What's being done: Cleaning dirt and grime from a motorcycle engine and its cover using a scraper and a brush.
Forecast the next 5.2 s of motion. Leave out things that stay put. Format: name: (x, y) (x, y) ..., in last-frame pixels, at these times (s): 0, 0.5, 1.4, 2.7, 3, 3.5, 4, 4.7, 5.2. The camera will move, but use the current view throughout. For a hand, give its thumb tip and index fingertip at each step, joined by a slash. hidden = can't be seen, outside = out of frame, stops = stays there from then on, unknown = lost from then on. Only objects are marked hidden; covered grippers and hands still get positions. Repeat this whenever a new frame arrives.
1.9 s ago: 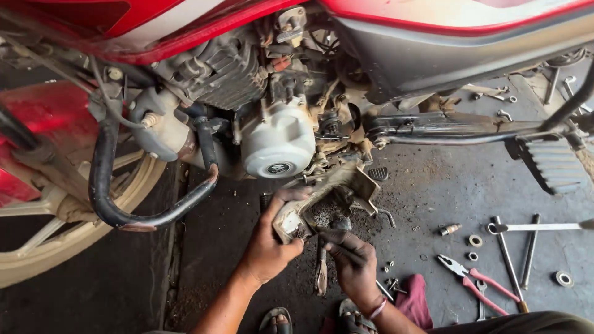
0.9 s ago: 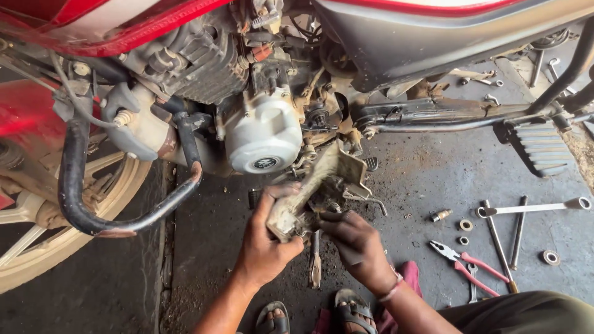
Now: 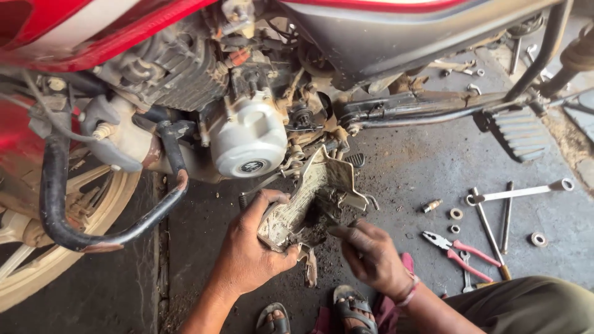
grimy silver sprocket cover: (309, 199) (318, 192) (337, 216) (326, 225) (323, 223) (313, 221) (177, 269) (178, 293) (325, 185)
short dark hacksaw blade scraper: (332, 220) (333, 241) (327, 229) (318, 244) (323, 222) (316, 244) (266, 251) (249, 259) (411, 200)
left hand: (296, 246)/(284, 200) (293, 234)/(296, 194) (324, 261)/(319, 231) (312, 269)/(305, 245) (310, 266)/(302, 246) (296, 265)/(287, 234) (224, 300)/(229, 293) (206, 318)/(228, 292) (305, 229)/(295, 199)
right hand: (344, 245)/(334, 228) (356, 269)/(343, 242) (344, 247)/(332, 221) (329, 249)/(323, 233) (337, 244)/(329, 217) (321, 255)/(313, 244) (285, 253)/(272, 247) (273, 258)/(265, 254) (411, 226)/(408, 220)

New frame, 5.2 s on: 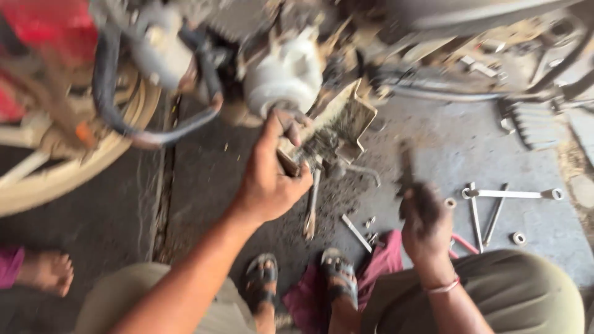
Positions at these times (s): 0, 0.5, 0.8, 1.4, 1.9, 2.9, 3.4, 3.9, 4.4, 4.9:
grimy silver sprocket cover: (329, 128) (353, 151) (350, 153) (341, 154) (338, 160) (335, 163) (338, 164) (338, 164) (335, 166) (338, 172)
short dark hacksaw blade scraper: (407, 169) (349, 163) (342, 187) (339, 168) (326, 194) (344, 168) (337, 179) (336, 189) (346, 178) (340, 185)
left hand: (304, 169)/(300, 136) (323, 189)/(330, 161) (324, 187)/(318, 167) (317, 191)/(307, 171) (316, 194)/(306, 175) (314, 200)/(304, 179) (319, 205)/(310, 185) (320, 205)/(311, 186) (322, 205)/(308, 187) (323, 213)/(306, 196)
right hand: (403, 193)/(401, 188) (370, 195)/(356, 161) (346, 197)/(341, 177) (342, 197)/(332, 176) (342, 211)/(341, 181) (345, 191)/(336, 169) (342, 199)/(335, 181) (347, 196)/(340, 179) (351, 197)/(346, 186) (343, 207)/(339, 197)

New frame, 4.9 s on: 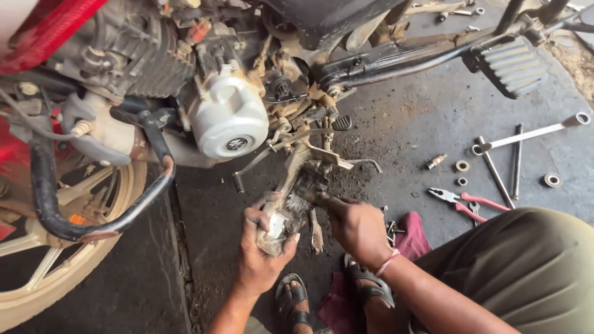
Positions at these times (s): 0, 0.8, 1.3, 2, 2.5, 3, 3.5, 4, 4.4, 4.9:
grimy silver sprocket cover: (297, 193) (294, 194) (296, 195) (310, 194) (307, 193) (308, 196) (303, 195) (303, 192) (303, 197) (303, 200)
short dark hacksaw blade scraper: (314, 198) (306, 221) (320, 221) (318, 221) (315, 220) (312, 240) (304, 245) (316, 220) (301, 234) (320, 218)
left hand: (294, 237)/(269, 228) (299, 247)/(267, 231) (310, 255)/(278, 216) (318, 248)/(296, 219) (318, 249)/(293, 215) (318, 249)/(290, 218) (315, 252)/(289, 214) (312, 248)/(280, 216) (304, 244)/(282, 214) (303, 249)/(284, 218)
right hand: (322, 220)/(316, 210) (319, 227)/(316, 218) (339, 235)/(334, 223) (326, 232)/(326, 218) (325, 236)/(320, 222) (326, 246)/(317, 225) (322, 253)/(311, 235) (326, 244)/(314, 220) (323, 250)/(302, 228) (320, 226)/(316, 216)

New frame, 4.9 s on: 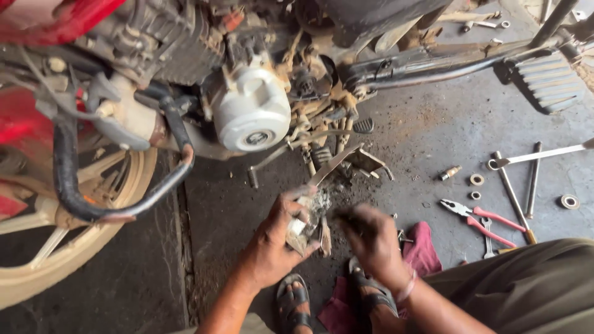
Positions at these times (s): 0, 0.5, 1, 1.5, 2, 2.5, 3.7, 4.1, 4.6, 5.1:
short dark hacksaw blade scraper: (337, 215) (324, 216) (328, 206) (324, 207) (325, 207) (323, 217) (321, 208) (321, 215) (324, 204) (324, 196)
left hand: (318, 245)/(303, 212) (314, 240)/(293, 216) (312, 240)/(292, 218) (312, 235)/(293, 214) (313, 234)/(293, 213) (313, 234)/(293, 214) (315, 235)/(295, 215) (314, 233)/(293, 215) (312, 233)/(291, 213) (311, 235)/(290, 211)
right hand: (336, 223)/(332, 213) (330, 217)/(329, 211) (332, 215)/(328, 209) (332, 213)/(329, 205) (333, 218)/(331, 211) (329, 223)/(327, 217) (338, 224)/(328, 204) (336, 223)/(322, 211) (340, 230)/(323, 206) (337, 225)/(323, 200)

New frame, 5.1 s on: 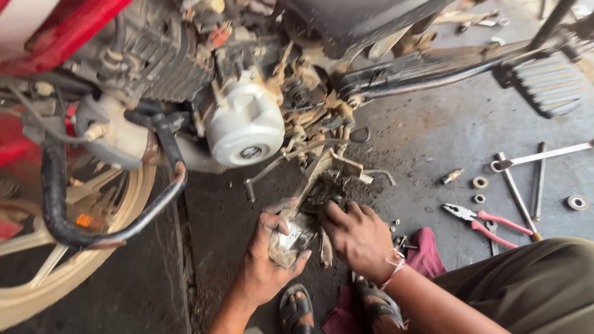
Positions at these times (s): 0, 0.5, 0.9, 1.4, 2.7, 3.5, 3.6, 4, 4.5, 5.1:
grimy silver sprocket cover: (311, 206) (310, 201) (309, 199) (309, 201) (307, 199) (313, 189) (319, 188) (323, 187) (323, 199) (319, 196)
short dark hacksaw blade scraper: (320, 211) (310, 222) (313, 216) (315, 220) (317, 212) (330, 187) (339, 185) (340, 189) (337, 208) (331, 188)
left hand: (308, 253)/(285, 230) (307, 250)/(289, 219) (308, 247)/(284, 226) (308, 248)/(284, 226) (307, 246)/(281, 225) (310, 243)/(292, 209) (315, 242)/(302, 198) (321, 241)/(305, 205) (318, 243)/(302, 202) (325, 250)/(301, 222)
right hand: (334, 240)/(320, 215) (329, 240)/(311, 219) (321, 226)/(313, 215) (327, 233)/(311, 216) (321, 224)/(311, 211) (351, 219)/(339, 194) (361, 220)/(348, 188) (355, 216)/(341, 187) (349, 214)/(337, 198) (347, 219)/(333, 190)

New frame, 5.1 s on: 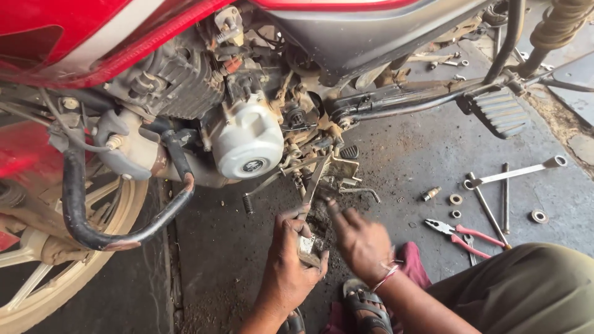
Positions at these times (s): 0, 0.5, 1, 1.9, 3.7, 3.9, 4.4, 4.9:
grimy silver sprocket cover: (320, 204) (321, 204) (318, 208) (280, 177) hidden (294, 197) (323, 176) (333, 171)
short dark hacksaw blade scraper: (328, 200) (324, 226) (329, 202) (352, 200) (377, 137) (364, 167) (354, 200) (351, 202)
left hand: (326, 254)/(305, 226) (325, 252)/(303, 220) (317, 256)/(299, 228) (311, 240)/(310, 239) unknown
right hand: (342, 229)/(330, 202) (341, 225)/(335, 212) (348, 225)/(331, 203) (371, 210)/(355, 197) (389, 153)/(391, 143) (382, 180)/(380, 168) (367, 212)/(364, 192) (365, 217)/(364, 200)

